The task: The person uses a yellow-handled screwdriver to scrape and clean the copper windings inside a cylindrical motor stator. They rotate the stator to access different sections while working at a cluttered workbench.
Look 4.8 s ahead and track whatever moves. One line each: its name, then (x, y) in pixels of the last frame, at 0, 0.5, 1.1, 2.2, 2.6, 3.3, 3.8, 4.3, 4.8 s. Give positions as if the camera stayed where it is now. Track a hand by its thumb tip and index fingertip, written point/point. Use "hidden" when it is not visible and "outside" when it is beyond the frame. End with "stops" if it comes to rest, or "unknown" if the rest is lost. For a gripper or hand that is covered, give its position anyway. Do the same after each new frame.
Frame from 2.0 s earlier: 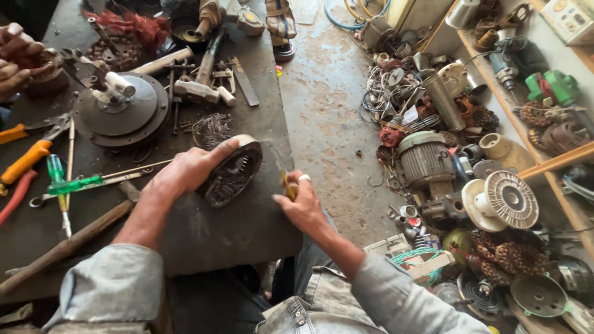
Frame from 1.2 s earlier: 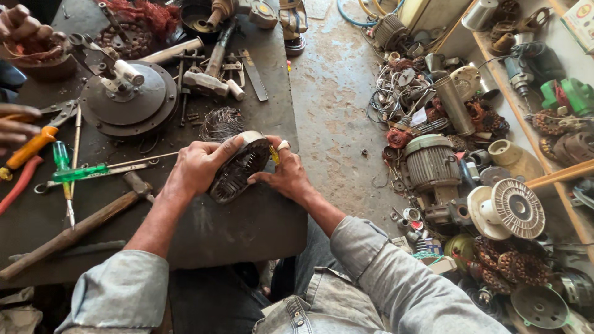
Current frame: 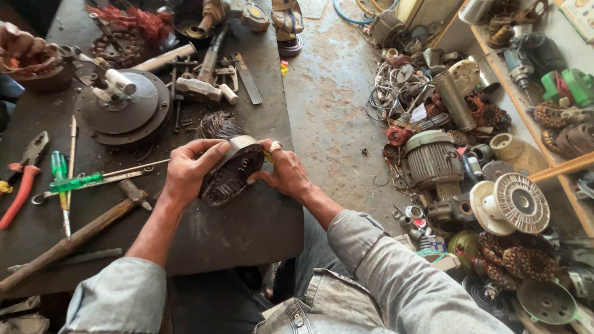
yellow-handled screwdriver: (267, 156) (267, 155) (265, 152) (281, 181) (244, 171) (246, 174) (245, 202) (285, 202) (273, 198)
left hand: (225, 148)/(228, 146) (222, 148)/(221, 140) (222, 146)/(220, 139) (217, 141)/(220, 142) (211, 136)/(215, 145) (218, 137)/(219, 146) (227, 149)/(228, 154) stops
right hand: (249, 178)/(257, 145) (249, 182)/(256, 145) (236, 173)/(258, 145) (264, 176)/(269, 175) (240, 175)/(248, 171) (238, 181)/(245, 170) (245, 204)/(241, 192) (281, 205)/(279, 194) (268, 198)/(267, 192)

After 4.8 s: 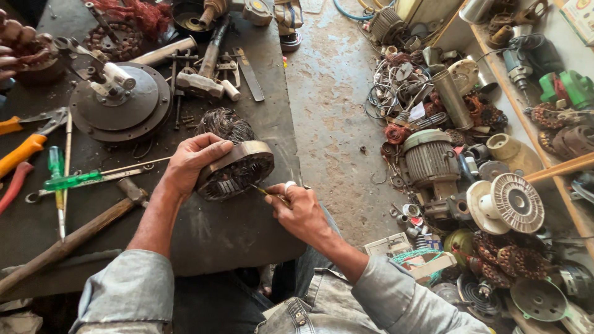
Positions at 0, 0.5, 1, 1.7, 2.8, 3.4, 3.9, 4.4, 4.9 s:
yellow-handled screwdriver: (274, 197) (266, 191) (260, 182) (271, 180) (254, 178) (252, 173) (268, 180) (256, 188) (256, 188)
left hand: (225, 143)/(228, 148) (227, 144)/(227, 154) (223, 145)/(223, 156) (223, 140)/(225, 150) (227, 144)/(231, 152) (225, 144)/(225, 157) (223, 144)/(224, 147) (221, 143)/(223, 145) (211, 134)/(210, 134)
right hand: (268, 197)/(267, 191) (261, 190)/(259, 184) (260, 183)/(256, 181) (271, 182)/(271, 181) (255, 181)/(250, 178) (252, 177)/(250, 176) (267, 187)/(269, 166) (239, 167)/(249, 111) (231, 170)/(252, 113)

